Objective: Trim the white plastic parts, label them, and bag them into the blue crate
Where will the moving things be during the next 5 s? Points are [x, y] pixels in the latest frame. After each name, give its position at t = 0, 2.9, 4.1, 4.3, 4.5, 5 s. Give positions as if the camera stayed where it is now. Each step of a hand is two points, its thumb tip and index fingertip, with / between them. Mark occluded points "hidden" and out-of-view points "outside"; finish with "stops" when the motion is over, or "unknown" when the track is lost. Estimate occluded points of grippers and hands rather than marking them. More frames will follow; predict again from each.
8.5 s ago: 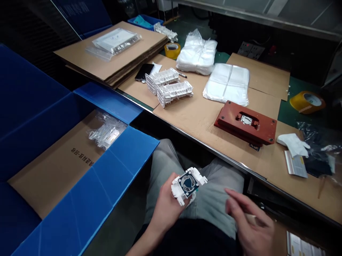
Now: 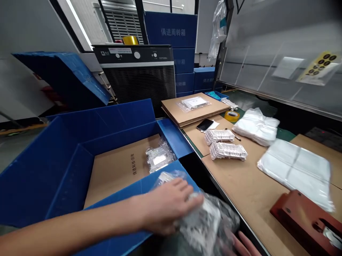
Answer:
white ribbed plastic part: hidden [306, 226] outside outside outside outside
left hand: [179, 221]/[202, 199] [237, 212]/[245, 207] outside outside outside outside

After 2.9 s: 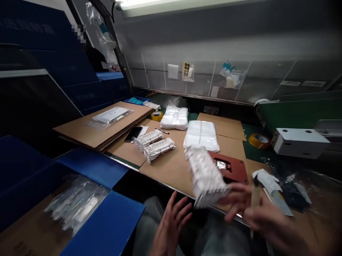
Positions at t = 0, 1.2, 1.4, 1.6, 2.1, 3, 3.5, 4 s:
white ribbed plastic part: [206, 176] outside outside outside outside outside outside outside
wooden-handled trimming knife: [255, 201] outside outside outside outside outside outside outside
left hand: [167, 208]/[178, 194] outside outside outside outside outside unknown
right hand: [253, 181]/[243, 183] outside outside outside outside outside outside outside

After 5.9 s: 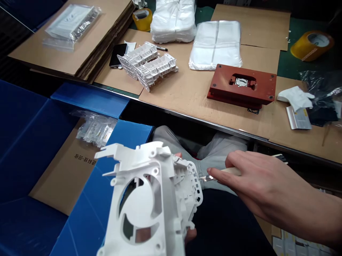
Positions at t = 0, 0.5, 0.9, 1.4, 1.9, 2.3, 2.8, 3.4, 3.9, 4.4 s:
white ribbed plastic part: hidden hidden hidden [162, 172] [167, 167] [189, 171] [191, 175] [192, 173] [179, 168] [165, 158]
wooden-handled trimming knife: [232, 172] [234, 170] [233, 168] [245, 155] [225, 158] [217, 162] [206, 166] [209, 168] [219, 134] [216, 155]
right hand: [236, 180]/[216, 179] [235, 178]/[218, 178] [234, 176]/[213, 170] [239, 163]/[217, 154] [223, 159]/[215, 159] [215, 176]/[193, 183] [212, 232]/[190, 214] [211, 228]/[196, 208] [214, 139]/[209, 131] [213, 156]/[209, 149]

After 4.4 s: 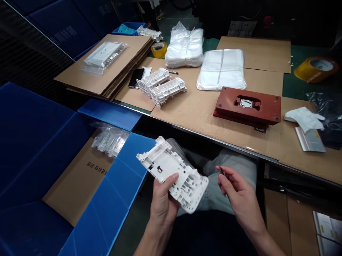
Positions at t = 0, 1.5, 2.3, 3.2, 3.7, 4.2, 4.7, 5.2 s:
white ribbed plastic part: [173, 174] [159, 174] [158, 172] [152, 168] [188, 196] [193, 217] [196, 217] [196, 214]
wooden-handled trimming knife: [223, 174] [215, 190] [215, 188] [220, 194] [238, 167] [234, 154] [235, 157] [239, 164]
left hand: [177, 172]/[169, 160] [176, 175]/[149, 157] [177, 176]/[152, 157] [172, 167]/[145, 152] [169, 173]/[187, 167] [168, 180]/[206, 184] [166, 181]/[203, 182] [172, 186]/[208, 194]
right hand: [220, 176]/[216, 167] [208, 194]/[207, 178] [200, 206]/[207, 175] [210, 197]/[212, 193] [228, 171]/[218, 159] [215, 186]/[203, 171] [216, 188]/[206, 173] [220, 184]/[215, 178]

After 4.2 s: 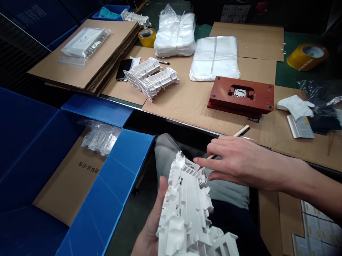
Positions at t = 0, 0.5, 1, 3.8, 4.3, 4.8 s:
white ribbed plastic part: [188, 210] [191, 209] [191, 206] hidden hidden [202, 179]
wooden-handled trimming knife: [227, 144] [229, 147] [233, 154] hidden hidden [287, 183]
thin cotton swab: [330, 144] [330, 144] [330, 144] outside outside [246, 144]
left hand: [161, 175]/[200, 176] [159, 176]/[198, 174] [165, 181]/[202, 186] unknown
right hand: [209, 177]/[197, 164] [211, 180]/[200, 165] [214, 175]/[209, 169] outside unknown

